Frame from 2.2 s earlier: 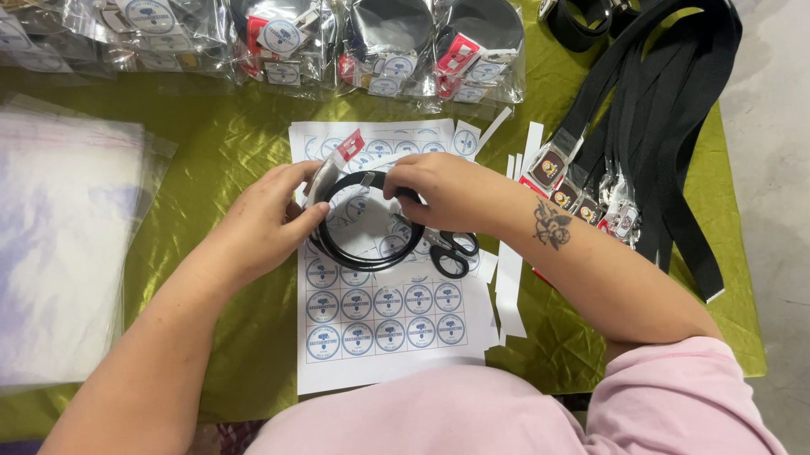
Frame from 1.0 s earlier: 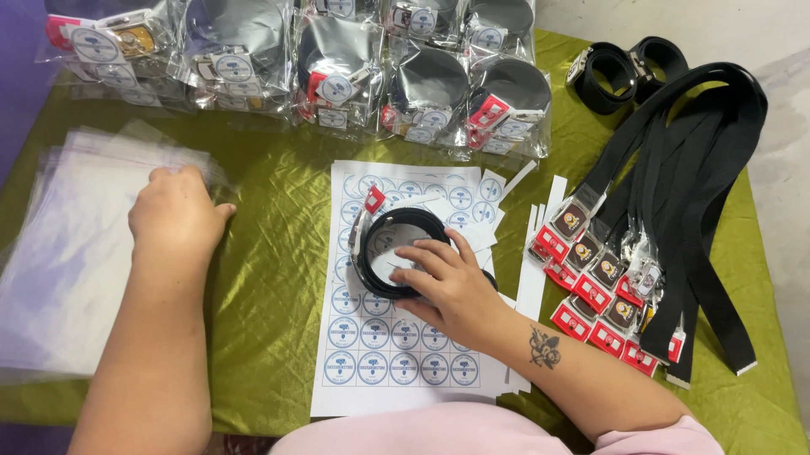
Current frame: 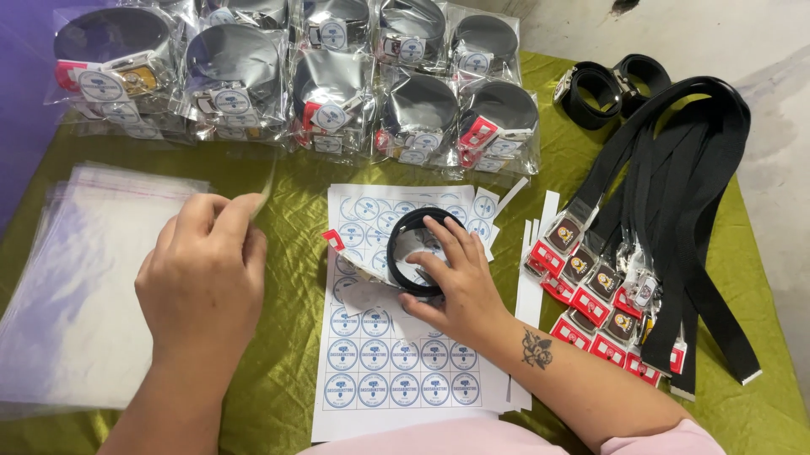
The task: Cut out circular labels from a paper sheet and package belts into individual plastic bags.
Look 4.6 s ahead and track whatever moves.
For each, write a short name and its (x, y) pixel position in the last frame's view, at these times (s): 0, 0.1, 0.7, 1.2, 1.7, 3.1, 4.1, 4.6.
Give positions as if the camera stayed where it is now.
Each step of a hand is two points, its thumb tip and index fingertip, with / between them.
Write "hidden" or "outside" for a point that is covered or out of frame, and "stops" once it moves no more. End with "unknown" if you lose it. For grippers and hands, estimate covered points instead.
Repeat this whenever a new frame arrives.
black belt with yellow buckle and red tag: (423, 253) (423, 252) (419, 248) (418, 252) (494, 246) (468, 280) (443, 266) (420, 266)
clear plastic bag: (240, 209) (267, 201) (284, 216) (302, 209) (307, 219) (337, 227) (364, 195) (375, 204)
left hand: (243, 235)/(255, 203) (264, 217)/(275, 211) (353, 253)/(349, 253) (333, 235)/(327, 233) (354, 255)/(350, 257) (362, 280)/(394, 237) (323, 255)/(343, 202) (407, 276)/(407, 243)
right hand: (402, 298)/(410, 266) (395, 302)/(410, 271) (411, 284)/(429, 232) (436, 264)/(432, 245) (507, 246)/(499, 219) (479, 277)/(471, 256) (465, 277)/(465, 256) (432, 294)/(467, 250)

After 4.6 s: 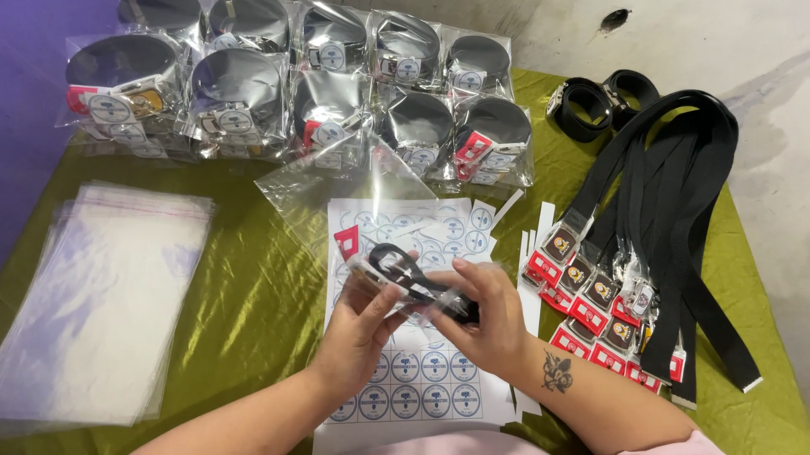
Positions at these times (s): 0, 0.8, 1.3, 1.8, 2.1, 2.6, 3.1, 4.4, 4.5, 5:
black belt with yellow buckle and red tag: (411, 281) (411, 256) (406, 267) (395, 270) (392, 267) (380, 254) (364, 249) (390, 277) (388, 278) (388, 285)
clear plastic bag: (363, 221) (361, 234) (367, 247) (365, 254) (375, 254) (364, 250) (364, 249) (386, 275) (386, 276) (388, 281)
left hand: (398, 290)/(399, 258) (420, 322)/(397, 258) (379, 288)/(371, 235) (350, 277)/(389, 253) (375, 290)/(389, 245) (355, 282)/(381, 247) (330, 272)/(360, 218) (380, 330)/(403, 256) (381, 331)/(412, 263) (391, 335)/(421, 269)
right hand: (424, 308)/(456, 264) (434, 320)/(428, 300) (425, 325)/(420, 308) (422, 328)/(425, 309) (423, 328)/(428, 314) (428, 307)/(433, 262) (448, 297)/(445, 256) (444, 336)/(440, 318) (443, 336)/(437, 322) (435, 344)/(431, 317)

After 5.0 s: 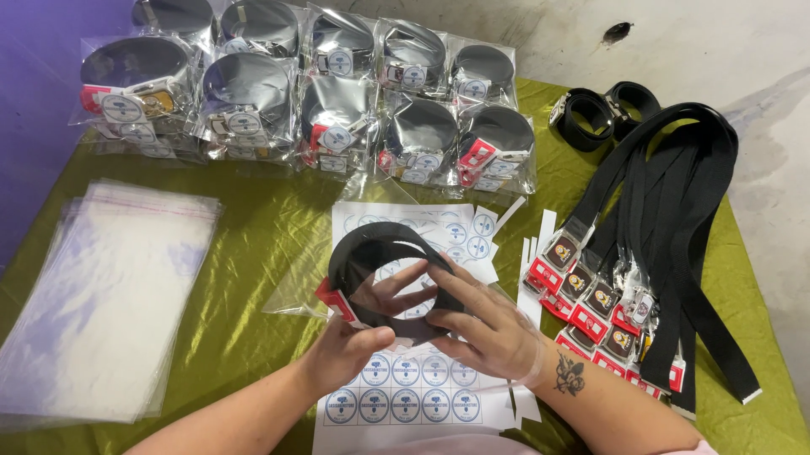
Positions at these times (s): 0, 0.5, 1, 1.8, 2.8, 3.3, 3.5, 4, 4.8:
black belt with yellow buckle and red tag: (391, 282) (375, 259) (422, 239) (339, 183) (357, 192) stops
clear plastic bag: (391, 278) (396, 268) (459, 253) (386, 175) (405, 187) stops
round blue and white paper label: hidden hidden hidden hidden (448, 239) (451, 251) (446, 254) (431, 262) (437, 265)
left hand: (393, 330)/(424, 267) (395, 307)/(408, 260) (273, 216)/(374, 211) (297, 213)/(329, 203) (316, 223)/(337, 198) stops
right hand: (436, 341)/(432, 315) (427, 311)/(424, 289) (478, 278)/(468, 268) (501, 238)/(476, 229) (461, 238)/(455, 234) (446, 260)/(444, 248) (403, 298)/(403, 271) (439, 259)/(431, 263) (439, 265)/(435, 263)

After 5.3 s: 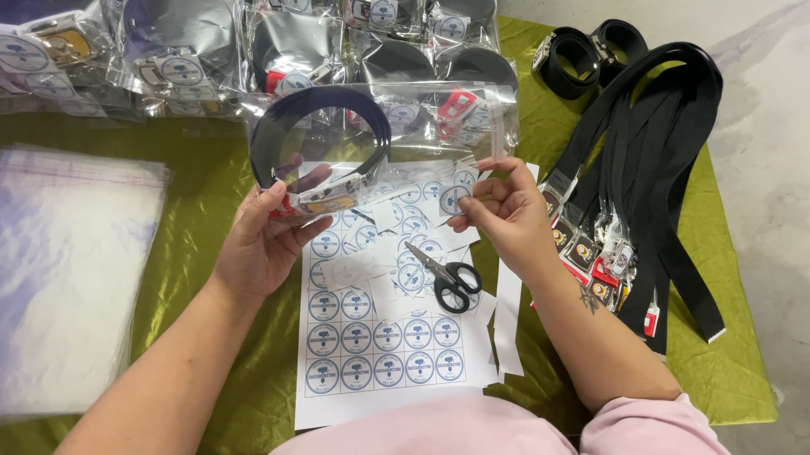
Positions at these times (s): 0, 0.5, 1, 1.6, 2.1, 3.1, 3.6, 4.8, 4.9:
black belt with yellow buckle and red tag: (319, 150) (319, 149) (332, 160) (390, 223) (393, 225) (406, 236) (341, 162) (368, 243) (362, 235)
clear plastic bag: (378, 142) (378, 140) (387, 153) (423, 226) (424, 231) (435, 251) (399, 130) (380, 226) (378, 224)
round blue and white paper label: (456, 200) (459, 199) (526, 165) (424, 264) (406, 265) (372, 270) (353, 228) hidden hidden
left hand: (276, 187)/(298, 160) (275, 185)/(296, 159) (286, 192)/(309, 168) (345, 218)/(358, 229) (351, 224)/(365, 231) (356, 231)/(374, 238) (313, 229)/(322, 175) (365, 254)/(351, 199) (362, 254)/(341, 194)
right hand: (467, 203)/(478, 169) (467, 206)/(469, 196) (537, 177)/(537, 154) (445, 269)/(436, 236) (427, 275)/(426, 249) (444, 271)/(399, 266) (494, 207)/(504, 170) (446, 242)/(444, 230) (461, 226)/(463, 225)

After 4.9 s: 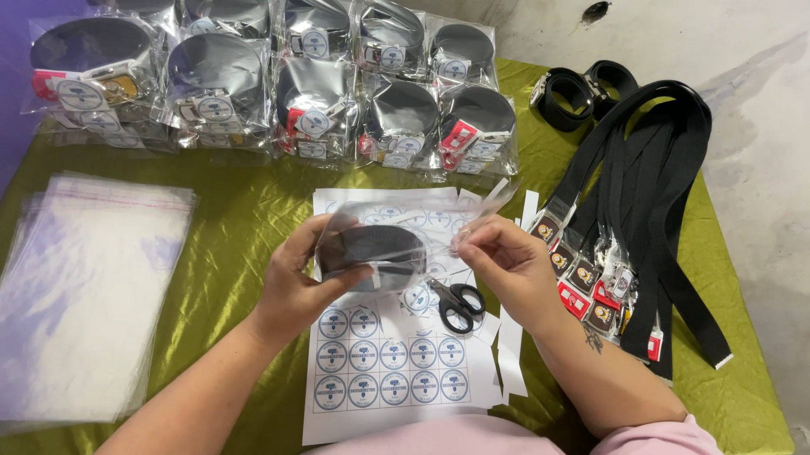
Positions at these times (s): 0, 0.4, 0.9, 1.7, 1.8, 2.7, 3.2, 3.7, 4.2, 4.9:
black belt with yellow buckle and red tag: (370, 258) (372, 266) (375, 268) (380, 253) (383, 252) (380, 266) (387, 246) (411, 227) (385, 247) (384, 234)
clear plastic bag: (385, 248) (382, 257) (391, 241) (392, 248) (393, 246) (387, 257) (392, 243) (406, 222) (387, 244) (385, 234)
left hand: (370, 276)/(352, 220) (348, 262)/(352, 233) (331, 246)/(338, 213) (330, 247)/(327, 245) (328, 242)/(324, 246) (324, 245)/(307, 277) (367, 260)/(333, 204) (364, 266)/(317, 179) (351, 239)/(368, 219) (319, 222)/(371, 223)
right hand: (462, 250)/(464, 249) (456, 265)/(461, 261) (453, 241)/(452, 233) (460, 236)/(466, 230) (465, 229)/(467, 228) (460, 242)/(456, 220) (469, 226)/(453, 233) (454, 231)/(454, 205) (427, 247)/(412, 240) (435, 239)/(422, 233)

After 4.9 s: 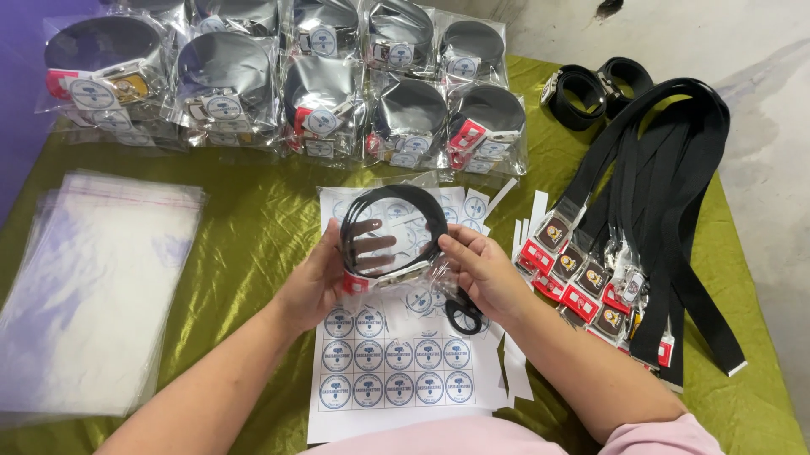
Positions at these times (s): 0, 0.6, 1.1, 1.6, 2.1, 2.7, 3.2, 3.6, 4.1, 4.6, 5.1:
black belt with yellow buckle and red tag: (392, 234) (397, 224) (399, 227) (415, 166) (405, 102) (410, 100) (416, 101) stops
clear plastic bag: (394, 234) (397, 224) (399, 227) (415, 166) (405, 104) (410, 103) stops
black belt with silver buckle: hidden hidden hidden hidden hidden hidden hidden (637, 173) (638, 177) (671, 177) (523, 188)
left hand: (328, 221)/(379, 222) (360, 239)/(372, 210) (364, 239)/(374, 209) (336, 224)/(357, 200) (341, 227)/(356, 202) (349, 230)/(365, 211) (351, 232)/(361, 217) (348, 233)/(355, 219) (348, 231)/(356, 219) (370, 248)/(374, 228) (403, 295)/(405, 245)
right hand: (444, 239)/(431, 232) (441, 238)/(430, 226) (442, 235)/(434, 222) (458, 165)/(454, 160) (440, 88)/(441, 93) (454, 84)/(463, 73) (528, 138)/(524, 115) (608, 219)/(622, 200) (639, 228)/(636, 211) (680, 177)/(703, 148) (509, 238)/(506, 204)

